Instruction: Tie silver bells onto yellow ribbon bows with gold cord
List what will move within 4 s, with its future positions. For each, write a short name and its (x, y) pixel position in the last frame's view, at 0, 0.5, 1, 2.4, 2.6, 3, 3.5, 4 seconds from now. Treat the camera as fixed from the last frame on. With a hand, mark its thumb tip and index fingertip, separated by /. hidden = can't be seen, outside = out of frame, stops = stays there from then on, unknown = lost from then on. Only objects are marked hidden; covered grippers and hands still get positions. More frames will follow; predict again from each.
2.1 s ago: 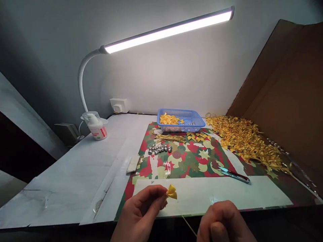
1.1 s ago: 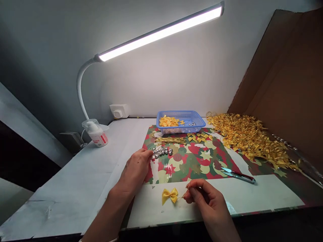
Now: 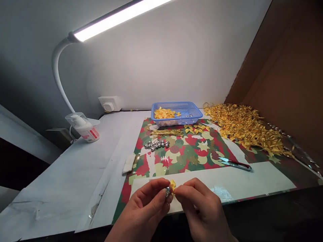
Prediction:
silver bell: (168, 192) (174, 195) (177, 190) hidden hidden hidden (169, 178) (169, 178)
needle with yellow thread: (173, 194) hidden hidden (185, 182) (184, 182) (182, 182) (182, 182) (181, 187)
left hand: (171, 189)/(168, 182) (176, 190)/(177, 188) (174, 193)/(181, 194) (185, 181)/(186, 189) unknown
right hand: (182, 196)/(171, 196) (182, 195)/(176, 196) (182, 188)/(178, 197) outside outside (201, 178)/(199, 172) (189, 171)/(185, 180) (191, 164)/(188, 175)

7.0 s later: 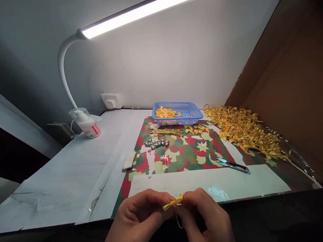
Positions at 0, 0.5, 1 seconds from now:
yellow ribbon bow: hidden (175, 205) (181, 229)
silver bell: hidden (175, 210) (173, 235)

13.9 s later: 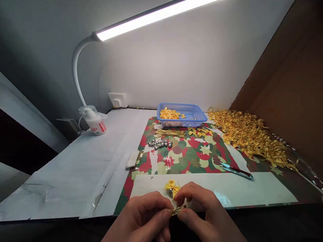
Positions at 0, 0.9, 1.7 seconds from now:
yellow ribbon bow: (172, 188) (174, 191) (175, 194)
silver bell: (171, 193) hidden (173, 201)
needle with yellow thread: (179, 187) (186, 187) hidden
right hand: (180, 211)/(177, 207) (186, 198)/(188, 211) (182, 198)/(177, 204)

